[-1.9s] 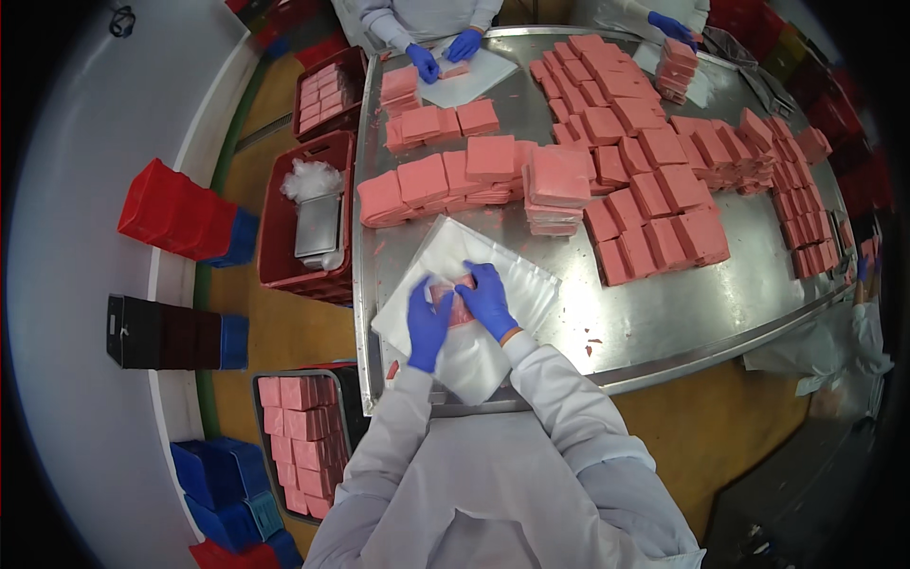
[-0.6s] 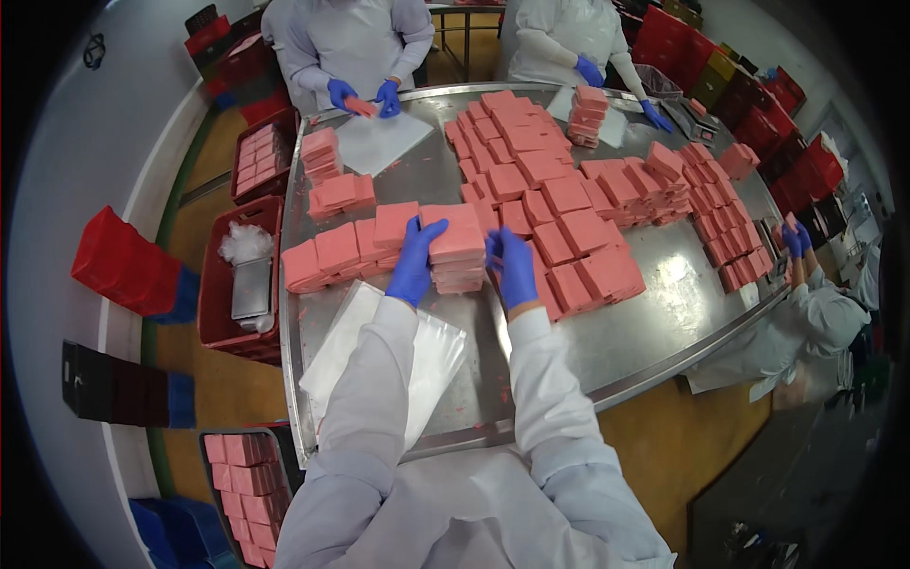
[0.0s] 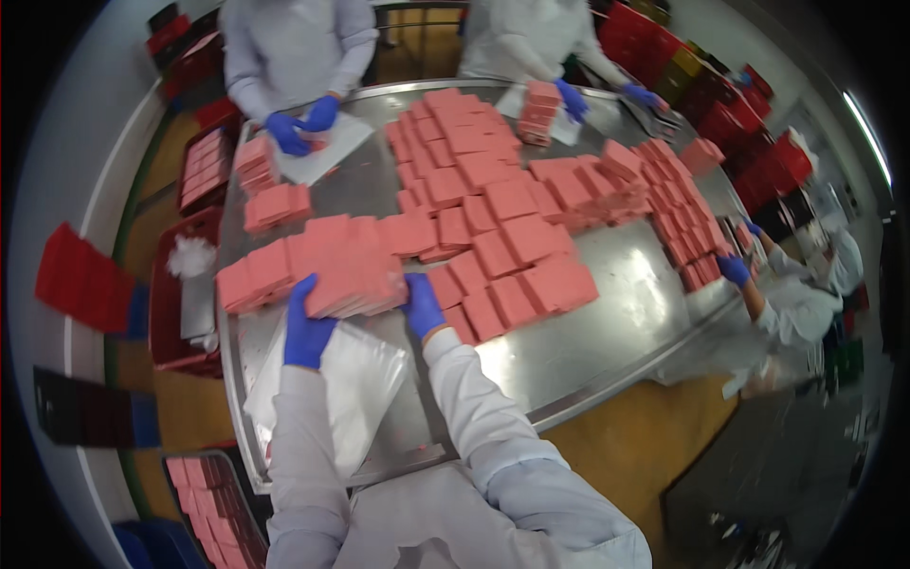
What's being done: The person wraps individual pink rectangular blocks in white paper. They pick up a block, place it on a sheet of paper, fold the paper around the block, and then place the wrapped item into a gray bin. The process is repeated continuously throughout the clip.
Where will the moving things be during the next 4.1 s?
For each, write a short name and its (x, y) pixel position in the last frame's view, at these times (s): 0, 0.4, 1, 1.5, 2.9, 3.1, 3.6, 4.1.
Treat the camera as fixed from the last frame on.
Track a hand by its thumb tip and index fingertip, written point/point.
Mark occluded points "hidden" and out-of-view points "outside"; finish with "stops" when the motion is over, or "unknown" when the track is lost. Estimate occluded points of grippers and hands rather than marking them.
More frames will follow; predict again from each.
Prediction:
stack of wrapped pink blocks: (355, 282) (297, 367) outside outside (237, 567) (237, 567) (237, 567) hidden
pink block: (348, 270) (305, 356) outside outside hidden hidden hidden hidden
pink block: (327, 233) hidden hidden hidden (349, 226) (319, 240) (285, 361) (310, 388)
left hand: (314, 279)/(328, 265) (234, 404)/(236, 358) outside/(236, 557) outside (295, 420)/(286, 404) (297, 389)/(282, 371) (349, 445)/(342, 433) (327, 432)/(325, 426)
right hand: (411, 279)/(406, 277) (335, 302)/(318, 314) (236, 533)/(244, 548) (258, 546)/(269, 557) (344, 220)/(366, 210) (311, 233)/(322, 224) (286, 363)/(292, 337) (344, 440)/(340, 423)

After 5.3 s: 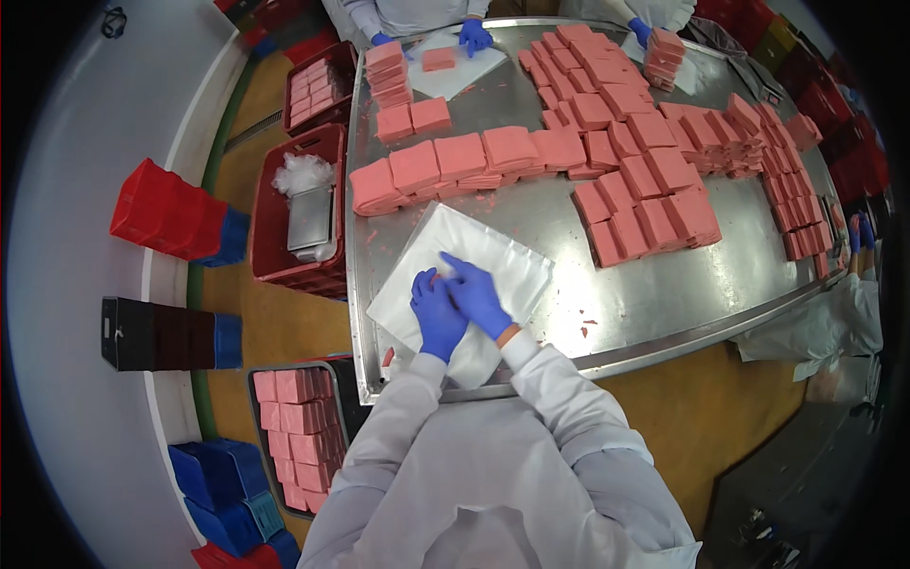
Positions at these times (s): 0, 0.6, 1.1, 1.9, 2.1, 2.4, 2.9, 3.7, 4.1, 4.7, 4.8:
pink block: (444, 289) (437, 289) (448, 297) (537, 202) stops
pink block: (373, 184) (373, 184) (373, 184) (369, 187) (371, 193) (447, 280) (454, 294) (458, 283) (446, 281) (444, 288) (449, 290)
white wrapping sheet: hidden hidden hidden (457, 293) (457, 293) (457, 293) (459, 290) (463, 278) (438, 285) (444, 276) (449, 278)
left hand: (455, 288)/(434, 272) (437, 299)/(428, 287) (448, 284)/(433, 269) (362, 175)/(350, 180) (359, 188)/(357, 185) (438, 276)/(434, 266) (461, 337)/(458, 331) (464, 285)/(452, 262) (398, 308)/(393, 305) (446, 263)/(434, 253) (446, 256)/(436, 251)
right hand: (459, 280)/(453, 254) (444, 297)/(443, 278) (461, 273)/(454, 256) (544, 208)/(558, 193) (486, 223)/(494, 204) (454, 268)/(455, 265) (471, 342)/(482, 311) (476, 272)/(473, 242) (434, 304)/(428, 278) (456, 272)/(454, 251) (459, 273)/(455, 251)

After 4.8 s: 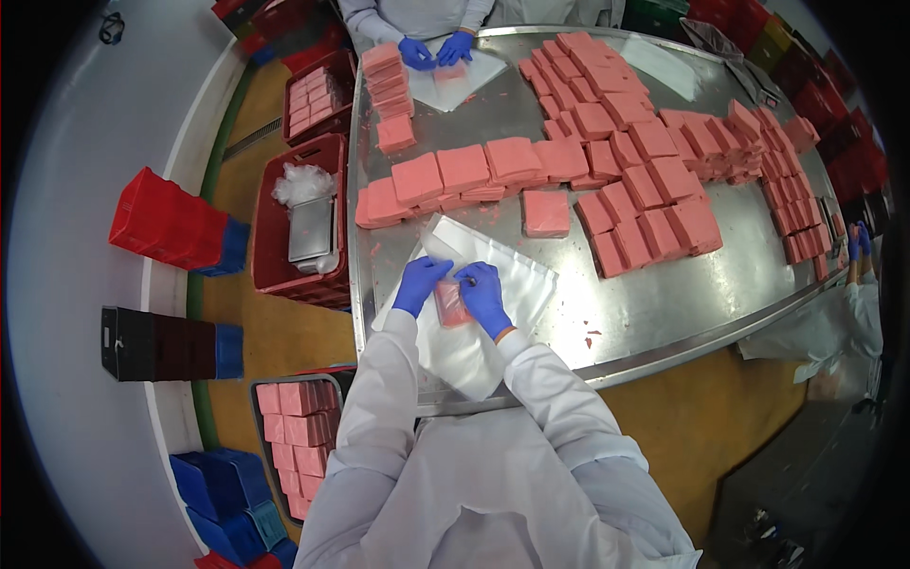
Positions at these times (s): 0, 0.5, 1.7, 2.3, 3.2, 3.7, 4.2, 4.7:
pink block: (455, 302) (462, 285) (543, 208) stops
pink block: (417, 179) (417, 179) (453, 303) (457, 304) (449, 300) (448, 292) (455, 303) (488, 248)
white wrapping sheet: hidden hidden (465, 303) (467, 298) (446, 299) (448, 286) (453, 289) (488, 247)
left hand: (452, 268)/(441, 262) (459, 298)/(457, 266) (471, 374)/(468, 366) (453, 290)/(444, 276) (424, 317)/(414, 311) (459, 314)/(450, 296) (454, 294)/(440, 277) (425, 237)/(400, 218)
right hand: (465, 284)/(461, 262) (462, 299)/(457, 277) (456, 323)/(473, 291) (484, 334)/(485, 325) (443, 315)/(440, 289) (459, 293)/(459, 275) (462, 280)/(457, 255) (496, 256)/(499, 238)

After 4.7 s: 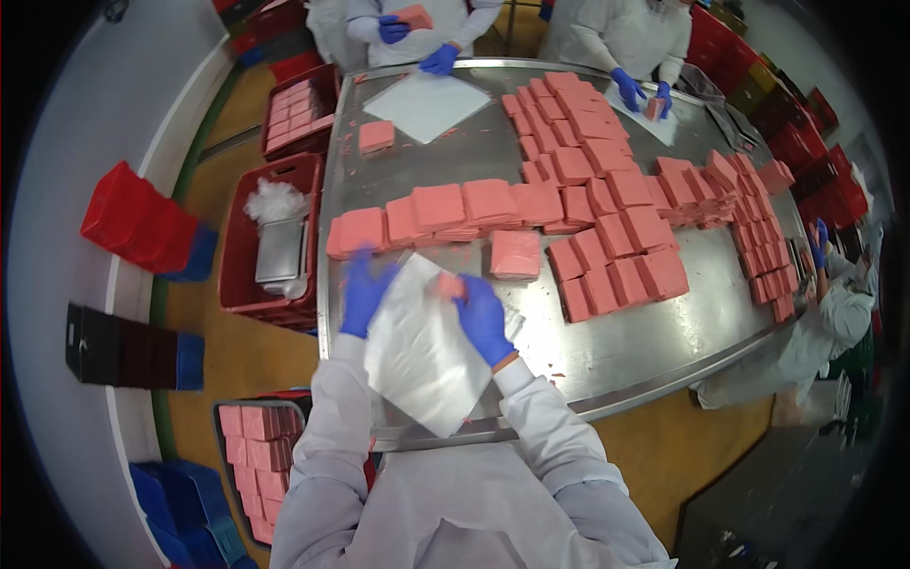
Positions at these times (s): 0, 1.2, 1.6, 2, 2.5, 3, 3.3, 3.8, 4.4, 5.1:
pink block: (451, 287) (512, 242) (512, 242) (512, 242) (512, 242) (512, 242) (512, 242) hidden hidden hidden
pink block: (363, 229) (363, 229) (363, 229) (423, 334) (412, 335) (412, 338) (418, 347) (515, 254) (513, 243) (513, 243)
pink block: (438, 206) (438, 206) (438, 206) (438, 206) (438, 206) (438, 206) (438, 206) (438, 206) (417, 206) (327, 277)
white wrapping sheet: (427, 349) (422, 339) (427, 333) (427, 326) (402, 334) (412, 325) (417, 332) hidden hidden hidden
left hand: (387, 272)/(362, 251) (426, 383)/(419, 375) (400, 314)/(389, 305) (428, 335)/(412, 315) (356, 351)/(354, 356) (411, 319)/(394, 301) (415, 337)/(405, 318) (460, 255)/(457, 243) (408, 201)/(386, 202) (304, 281)/(315, 267)
right hand: (459, 297)/(462, 278) (435, 377)/(449, 348) (445, 383)/(450, 366) (439, 324)/(438, 294) (395, 356)/(394, 334) (424, 320)/(422, 300) (427, 314)/(422, 302) (522, 264)/(532, 252) (547, 289)/(544, 281) (405, 233)/(410, 227)

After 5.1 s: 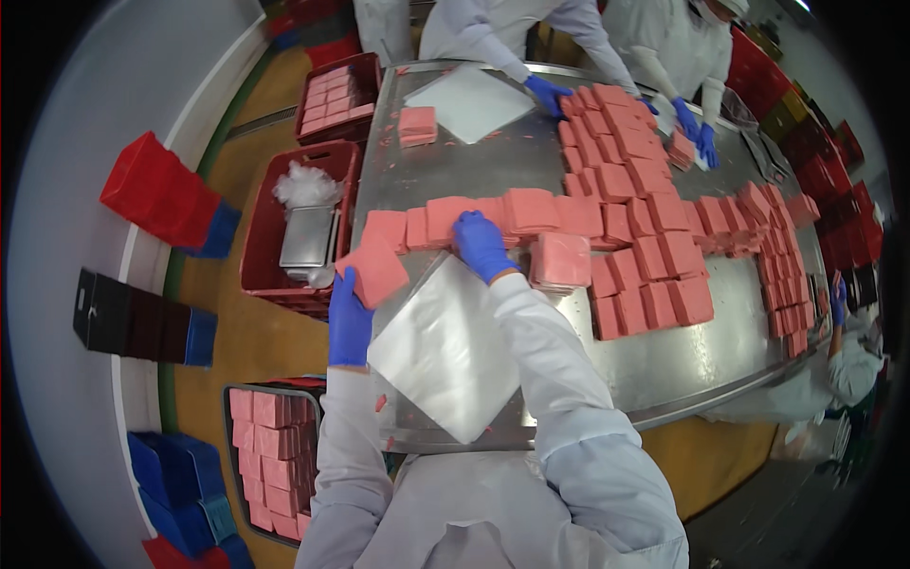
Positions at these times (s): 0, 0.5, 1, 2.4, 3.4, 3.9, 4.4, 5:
pink block: (373, 270) (385, 311) (402, 310) (388, 357) (458, 370) (451, 309) (448, 347) (448, 347)
thin pink slice: (481, 216) (441, 228) hidden hidden hidden hidden hidden hidden
left hand: (347, 271)/(359, 258) (360, 311)/(371, 300) (395, 313)/(388, 297) (349, 351)/(376, 331) (435, 360)/(440, 340) (463, 410)/(459, 399) (453, 392)/(450, 378) (468, 405)/(464, 399)
right hand: (452, 234)/(458, 229) (454, 210)/(449, 209) (440, 239)/(440, 229) (400, 334)/(386, 330) (477, 347)/(491, 326) (464, 310)/(474, 278) (481, 382)/(483, 372) (547, 327)/(548, 318)

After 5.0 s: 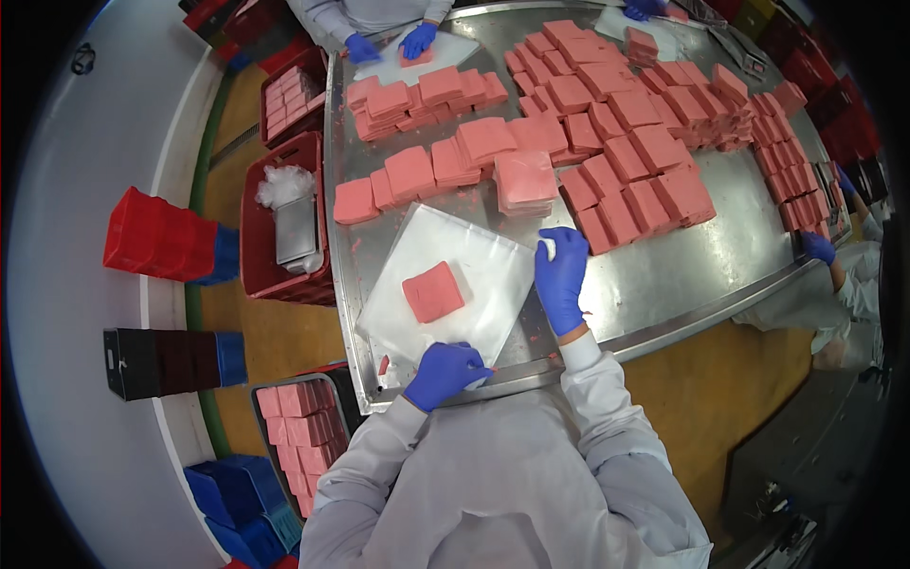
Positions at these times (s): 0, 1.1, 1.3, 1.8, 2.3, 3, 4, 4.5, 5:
pink block: (432, 292) (432, 292) (432, 292) (443, 294) (440, 294) (440, 284) (514, 176) (532, 167) (532, 167)
pink block: (409, 171) (409, 171) (409, 171) (409, 171) (409, 171) (409, 171) (411, 172) (458, 286) (444, 289)
left hand: (471, 350)/(467, 345) (432, 316)/(432, 303) (422, 266)/(417, 258) (459, 293)/(443, 269) (449, 290)/(428, 274) (456, 305)/(441, 284) (405, 172)/(393, 170) (446, 287)/(447, 276) (452, 330)/(446, 324)
right hand: (529, 252)/(529, 243) (467, 279)/(468, 274) (412, 261)/(418, 239) (504, 297)/(501, 278) (445, 278)/(439, 248) (449, 278)/(452, 256) (522, 174)/(534, 156) (462, 276)/(464, 272) (461, 349)/(469, 314)

